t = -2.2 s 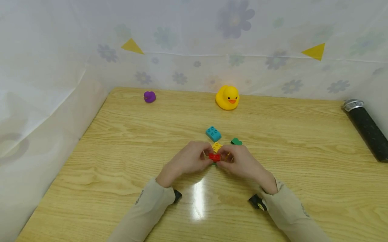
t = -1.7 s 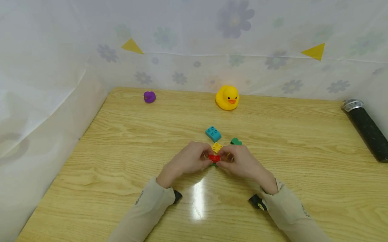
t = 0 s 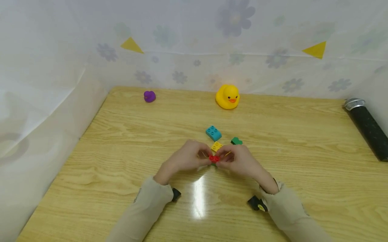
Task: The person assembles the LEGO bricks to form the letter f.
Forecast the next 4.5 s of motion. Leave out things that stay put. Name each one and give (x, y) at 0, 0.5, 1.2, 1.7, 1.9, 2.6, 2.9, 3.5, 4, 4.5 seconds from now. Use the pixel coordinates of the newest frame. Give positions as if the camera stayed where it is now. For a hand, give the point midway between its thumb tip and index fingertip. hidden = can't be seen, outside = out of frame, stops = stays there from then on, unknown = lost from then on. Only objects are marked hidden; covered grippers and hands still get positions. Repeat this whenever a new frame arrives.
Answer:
right hand: (219, 162) (219, 163) (218, 164) (224, 158) (227, 155) (231, 151) (231, 152) (230, 152) (229, 154) (226, 153)

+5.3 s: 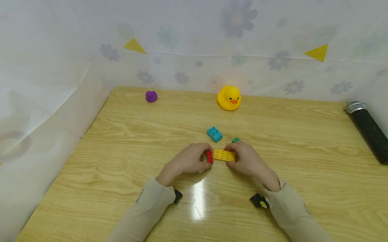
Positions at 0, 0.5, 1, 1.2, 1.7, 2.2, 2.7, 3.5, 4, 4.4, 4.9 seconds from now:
long yellow brick: (224, 155) (226, 155) (226, 151) (226, 148) (218, 153) (217, 156) stops
right hand: (228, 157) (229, 155) (229, 151) (228, 149) (220, 155) stops

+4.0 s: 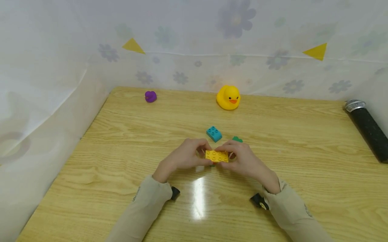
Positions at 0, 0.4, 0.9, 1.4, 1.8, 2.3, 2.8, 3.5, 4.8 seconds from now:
small green brick: (237, 139) (237, 139) (237, 139) (237, 139) (237, 139) (237, 139) (237, 139) (236, 142) (233, 148)
right hand: (219, 157) (219, 157) (220, 157) (219, 157) (218, 157) (222, 155) (238, 139) (240, 144) (235, 150)

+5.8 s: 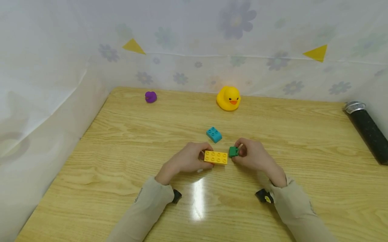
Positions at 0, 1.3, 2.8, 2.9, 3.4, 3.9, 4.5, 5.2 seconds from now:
small green brick: (234, 152) (238, 153) (227, 146) (225, 148) (219, 154) stops
right hand: (236, 154) (237, 154) (226, 147) (224, 149) (218, 156) (217, 156) (216, 158) (219, 156)

